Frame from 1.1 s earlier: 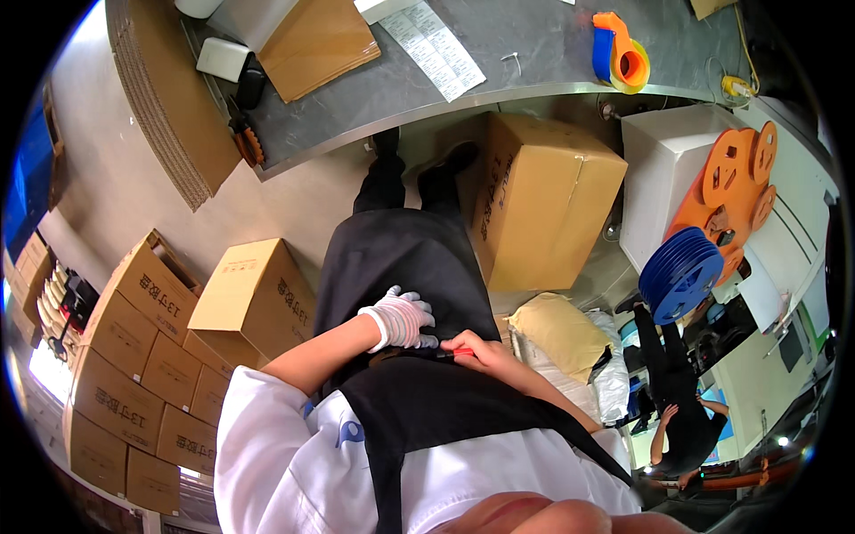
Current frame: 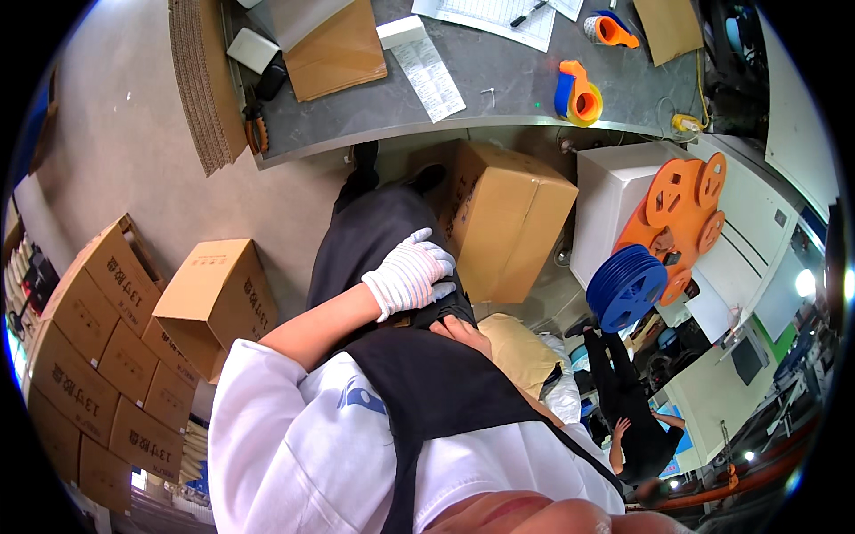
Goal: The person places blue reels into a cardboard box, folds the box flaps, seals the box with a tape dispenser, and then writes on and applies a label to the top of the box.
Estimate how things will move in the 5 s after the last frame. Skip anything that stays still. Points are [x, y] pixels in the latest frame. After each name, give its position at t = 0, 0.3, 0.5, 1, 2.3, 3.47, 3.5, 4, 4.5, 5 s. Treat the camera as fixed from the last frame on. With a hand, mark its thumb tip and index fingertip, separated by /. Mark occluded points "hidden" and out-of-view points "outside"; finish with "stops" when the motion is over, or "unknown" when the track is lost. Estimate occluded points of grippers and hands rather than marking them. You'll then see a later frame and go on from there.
small white printed label: hidden hidden hidden hidden [470, 116] [545, 179] [546, 178] [543, 184] stops
left hand: [447, 289]/[442, 278] [434, 233]/[434, 224] [426, 139]/[429, 118] [437, 105]/[432, 69] [410, 89]/[415, 67] [545, 175]/[541, 173] [546, 174]/[542, 172] [543, 180]/[540, 178] stops
right hand: [433, 352]/[430, 328] [449, 337]/[443, 332] [479, 191]/[481, 183] [441, 94]/[454, 79] [478, 131]/[483, 123] [514, 196]/[538, 202] [511, 193]/[535, 198] [501, 191]/[526, 197] unknown

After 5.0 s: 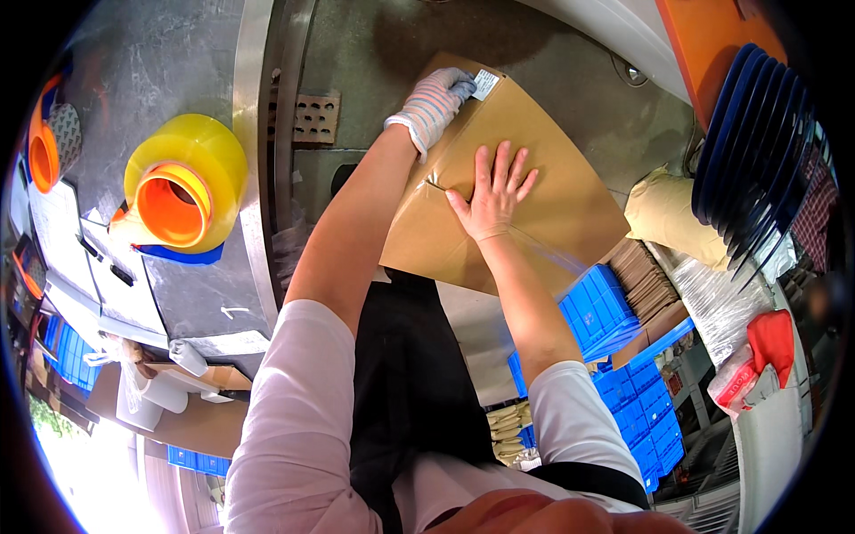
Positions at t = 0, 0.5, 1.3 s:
left hand: [471, 89]/[470, 81] [482, 83]/[459, 76] [472, 74]/[458, 52]

